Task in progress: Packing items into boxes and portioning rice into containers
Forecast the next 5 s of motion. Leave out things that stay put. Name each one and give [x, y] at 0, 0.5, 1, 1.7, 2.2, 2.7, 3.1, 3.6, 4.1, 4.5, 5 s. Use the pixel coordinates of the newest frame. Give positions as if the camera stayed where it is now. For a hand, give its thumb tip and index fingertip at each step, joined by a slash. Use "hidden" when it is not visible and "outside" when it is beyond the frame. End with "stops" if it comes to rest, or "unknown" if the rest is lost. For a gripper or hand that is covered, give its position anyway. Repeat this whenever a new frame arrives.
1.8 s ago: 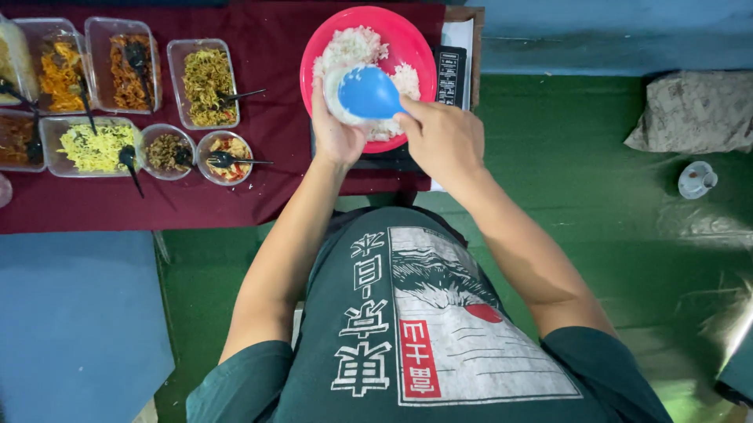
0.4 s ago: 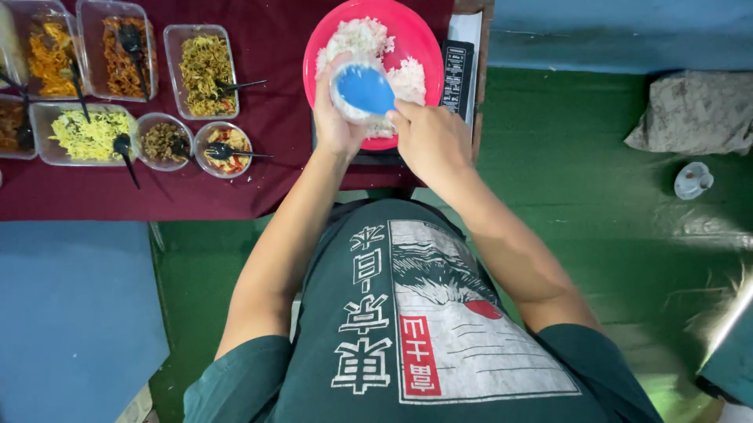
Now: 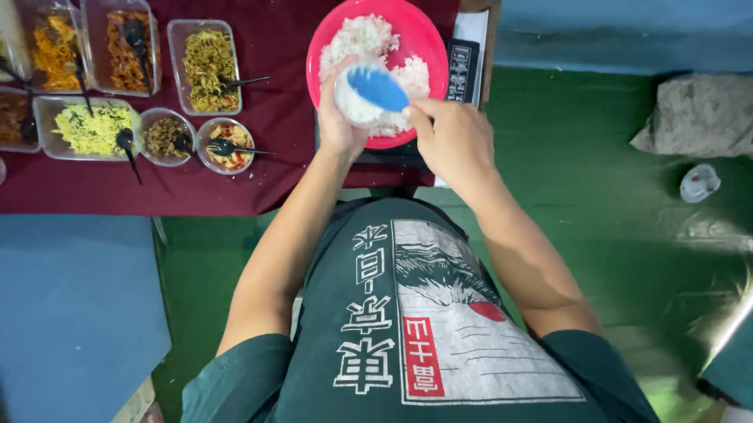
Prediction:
blue plastic rice paddle: [380, 90] [391, 88] [394, 96] [373, 93] [365, 88] [370, 94] [364, 99] [368, 104] [371, 101] [366, 105] [392, 85]
small clear round cup of white rice: [364, 95] [360, 90] [370, 93] [357, 86] [348, 90] [353, 94] [355, 98] [356, 100] [351, 102] [352, 103] [345, 102]
left hand: [339, 72]/[355, 57] [333, 63]/[368, 52] [333, 63]/[385, 66] [326, 63]/[341, 54] [308, 68]/[336, 52] [320, 65]/[346, 62] [327, 75]/[353, 70] [326, 76]/[360, 70] [315, 79]/[351, 66] [318, 80]/[353, 72] [305, 81]/[360, 66]
right hand: [410, 110]/[405, 109] [421, 110]/[422, 92] [426, 111]/[422, 93] [405, 127]/[404, 107] [397, 117]/[391, 109] [405, 123]/[401, 105] [402, 127]/[393, 108] [402, 127]/[393, 109] [405, 127]/[402, 114] [399, 131]/[388, 126] [434, 114]/[433, 93]

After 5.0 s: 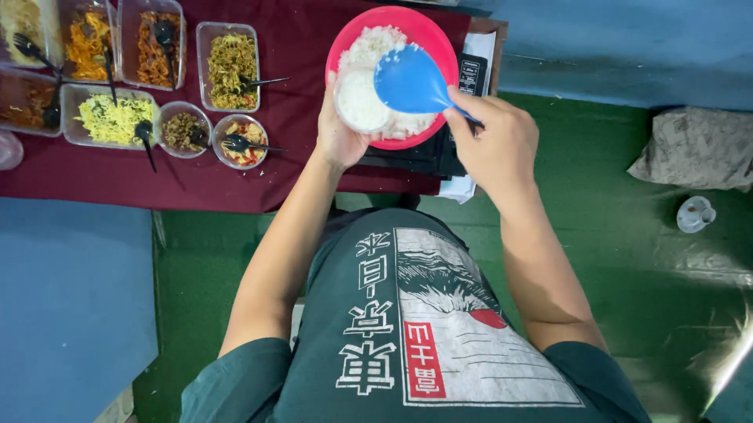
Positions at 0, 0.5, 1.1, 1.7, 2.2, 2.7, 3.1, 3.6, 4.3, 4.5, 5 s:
blue plastic rice paddle: [413, 81] [389, 116] [382, 120] [391, 115] [407, 76] [374, 112] [381, 105] [370, 86] [389, 79] [392, 73] [392, 63]
small clear round cup of white rice: [365, 100] [372, 118] [372, 119] [375, 113] [363, 107] [366, 112] [355, 110] [351, 85] [366, 69] [371, 65] [377, 66]
left hand: [330, 76]/[381, 69] [346, 84]/[387, 101] [348, 85]/[394, 93] [349, 81]/[392, 91] [336, 84]/[369, 70] [345, 90]/[371, 84] [332, 86]/[360, 73] [315, 65]/[347, 57] [332, 39]/[370, 40] [336, 40]/[372, 41] [349, 47]/[363, 28]
right hand: [450, 110]/[451, 91] [421, 132]/[417, 120] [420, 136]/[414, 120] [429, 126]/[421, 110] [443, 105]/[441, 93] [406, 140]/[405, 118] [414, 127]/[412, 108] [405, 115]/[404, 95] [424, 104]/[419, 89] [424, 101]/[419, 87] [421, 92]/[420, 79]

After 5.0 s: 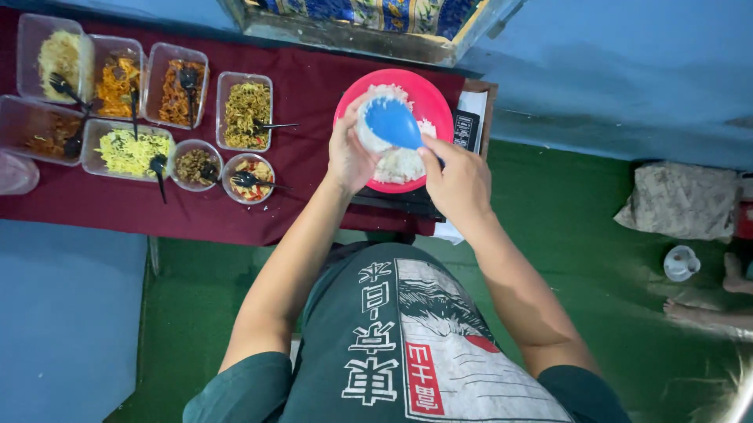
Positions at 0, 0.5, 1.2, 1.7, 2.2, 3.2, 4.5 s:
blue plastic rice paddle: [395, 123] [394, 127] [397, 135] [398, 138] [398, 123] [390, 137] [383, 155]
small clear round cup of white rice: [381, 123] [374, 122] [380, 121] [379, 126] [384, 118] [381, 136] [369, 135]
left hand: [358, 107]/[371, 91] [351, 98]/[380, 100] [357, 94]/[381, 94] [348, 101]/[387, 104] [355, 91]/[386, 102] [361, 108]/[376, 106] [339, 115]/[378, 111]
right hand: [420, 149]/[419, 138] [422, 155]/[419, 142] [423, 156]/[419, 150] [425, 160]/[420, 153] [426, 152]/[420, 139] [417, 161]/[413, 151] [410, 177]/[408, 167]

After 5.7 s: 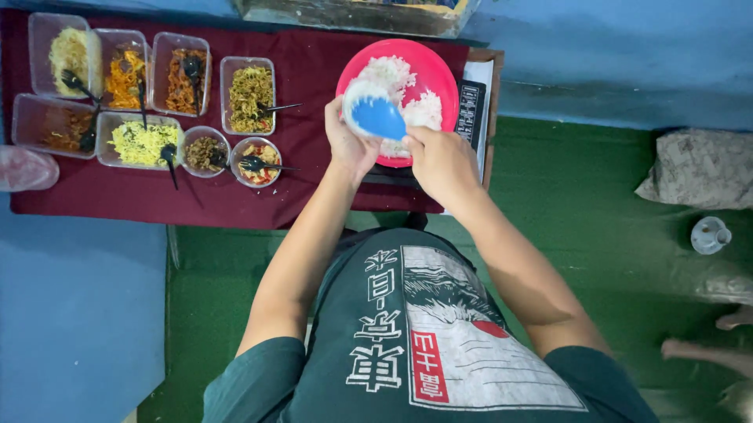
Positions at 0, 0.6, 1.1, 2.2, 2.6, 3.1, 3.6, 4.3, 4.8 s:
blue plastic rice paddle: [380, 119] [392, 114] [405, 106] [392, 118] [386, 112] [396, 107] [400, 103] [408, 83] [424, 107]
small clear round cup of white rice: [369, 110] [381, 111] [389, 111] [377, 88] [370, 86] [380, 94] [384, 95] [381, 90] [367, 84]
left hand: [342, 93]/[367, 89] [355, 92]/[380, 89] [365, 85]/[394, 87] [357, 71]/[382, 63] [344, 66]/[381, 61] [353, 71]/[390, 69] [356, 71]/[392, 69] [353, 67]/[391, 62] [326, 61]/[369, 65]
right hand: [409, 139]/[403, 134] [418, 136]/[412, 130] [431, 129]/[426, 120] [418, 137]/[417, 130] [415, 128]/[412, 122] [422, 128]/[421, 118] [430, 126]/[425, 112] [440, 118]/[435, 99] [445, 139]/[440, 123]

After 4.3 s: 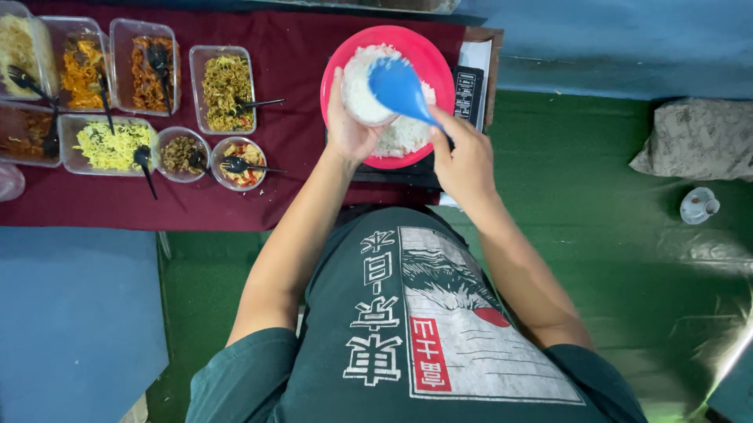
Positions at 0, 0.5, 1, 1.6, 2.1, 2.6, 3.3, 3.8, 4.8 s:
blue plastic rice paddle: [400, 89] [418, 105] [423, 104] [389, 78] [388, 90] [384, 84] [378, 85] stops
small clear round cup of white rice: [371, 93] [355, 87] [364, 100] [371, 74] [364, 77] [362, 83] stops
left hand: [339, 69]/[380, 60] [308, 64]/[357, 64] [329, 75]/[360, 75] [333, 45]/[361, 41] [331, 49]/[349, 39] [324, 56]/[346, 43] [327, 55]/[361, 57] [327, 59]/[361, 61] [328, 59]/[356, 61]
right hand: [436, 129]/[430, 106] [440, 139]/[436, 121] [444, 141]/[441, 124] [425, 125]/[419, 100] [422, 126]/[416, 108] [421, 119]/[413, 102] [415, 121]/[409, 103] [418, 119]/[405, 101] [410, 117]/[404, 101]

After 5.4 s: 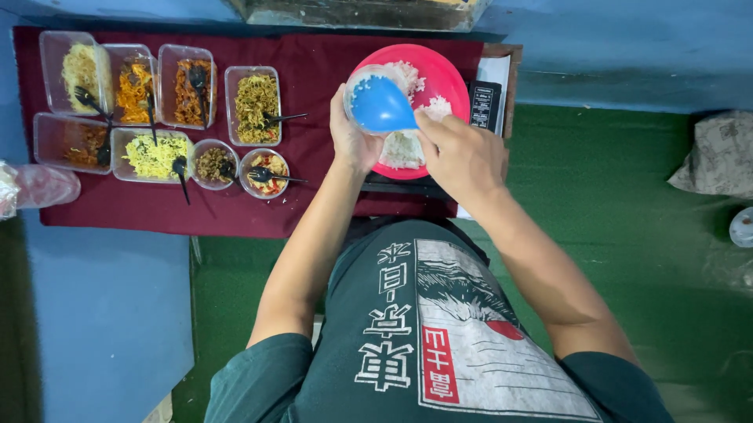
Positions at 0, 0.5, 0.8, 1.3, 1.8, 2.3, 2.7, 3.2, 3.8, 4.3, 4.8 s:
small clear round cup of white rice: [374, 101] [374, 106] [374, 110] [379, 116] [376, 116] [376, 114] [374, 104] [371, 107] [371, 105] [374, 108] [378, 112]
left hand: [344, 80]/[371, 80] [349, 90]/[372, 87] [350, 94]/[370, 79] [353, 97]/[372, 85] [349, 94]/[369, 89] [351, 91]/[373, 89] [347, 95]/[366, 87] [336, 84]/[375, 83] [347, 89]/[372, 73] [343, 90]/[368, 79] [353, 94]/[370, 81]

